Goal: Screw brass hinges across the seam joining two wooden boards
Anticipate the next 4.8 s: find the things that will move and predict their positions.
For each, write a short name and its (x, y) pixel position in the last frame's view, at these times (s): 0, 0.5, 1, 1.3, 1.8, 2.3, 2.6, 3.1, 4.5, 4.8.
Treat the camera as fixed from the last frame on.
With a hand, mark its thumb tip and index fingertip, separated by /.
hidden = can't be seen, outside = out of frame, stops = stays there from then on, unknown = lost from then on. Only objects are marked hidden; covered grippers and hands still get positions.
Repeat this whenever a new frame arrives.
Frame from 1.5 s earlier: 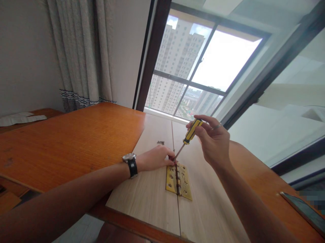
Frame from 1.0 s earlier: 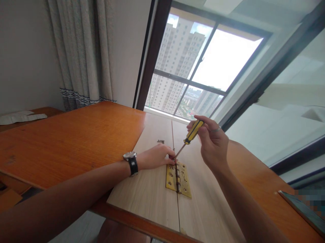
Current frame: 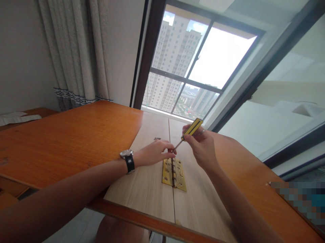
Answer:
yellow and black screwdriver: (188, 133) (188, 133) (184, 132) (187, 131) (185, 131) (184, 133) (184, 132) (184, 131) (180, 132) (181, 131)
right hand: (182, 135)/(184, 129) (187, 133)/(181, 123) (183, 133)/(176, 134) (183, 135)/(178, 136) (182, 136)/(174, 135) (182, 136)/(173, 135) (177, 138)/(175, 137) (177, 137)/(176, 138) (179, 137)/(172, 135) (176, 138)/(175, 137)

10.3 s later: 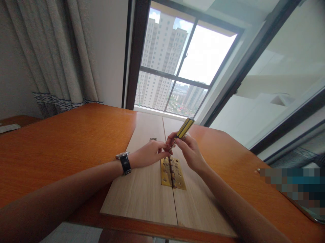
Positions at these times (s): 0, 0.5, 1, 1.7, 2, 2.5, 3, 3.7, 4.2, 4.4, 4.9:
yellow and black screwdriver: (182, 132) (180, 131) (181, 132) (179, 133) (179, 134) (177, 135) (175, 138) stops
right hand: (174, 139)/(169, 140) (172, 139)/(170, 142) (171, 139)/(169, 142) (170, 141)/(168, 143) (170, 141)/(167, 144) (168, 144)/(165, 147) (167, 145)/(164, 149) (167, 147)/(162, 149) (167, 148)/(163, 151) stops

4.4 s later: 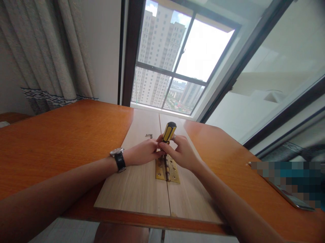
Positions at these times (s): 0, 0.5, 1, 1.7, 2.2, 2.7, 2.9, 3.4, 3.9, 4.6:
right hand: (161, 142)/(157, 145) (160, 142)/(159, 146) (161, 142)/(159, 146) (160, 143)/(158, 146) (160, 143)/(157, 145) (158, 145)/(157, 146) (158, 146)/(156, 147) (158, 144)/(157, 147) (159, 143)/(156, 143) (159, 141)/(164, 146)

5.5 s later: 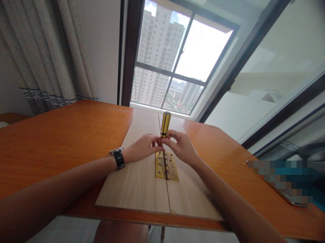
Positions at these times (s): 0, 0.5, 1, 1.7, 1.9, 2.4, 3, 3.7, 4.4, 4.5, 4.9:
left hand: (165, 149)/(162, 149) (165, 150)/(164, 149) (164, 149)/(163, 148) (165, 149)/(161, 152) (164, 150)/(161, 152) (164, 150)/(162, 152) (162, 153)/(161, 155) stops
right hand: (162, 139)/(162, 144) (160, 141)/(165, 144) (160, 139)/(161, 144) (159, 141)/(165, 145) (159, 141)/(164, 145) (158, 142)/(164, 147) (156, 143)/(164, 148) stops

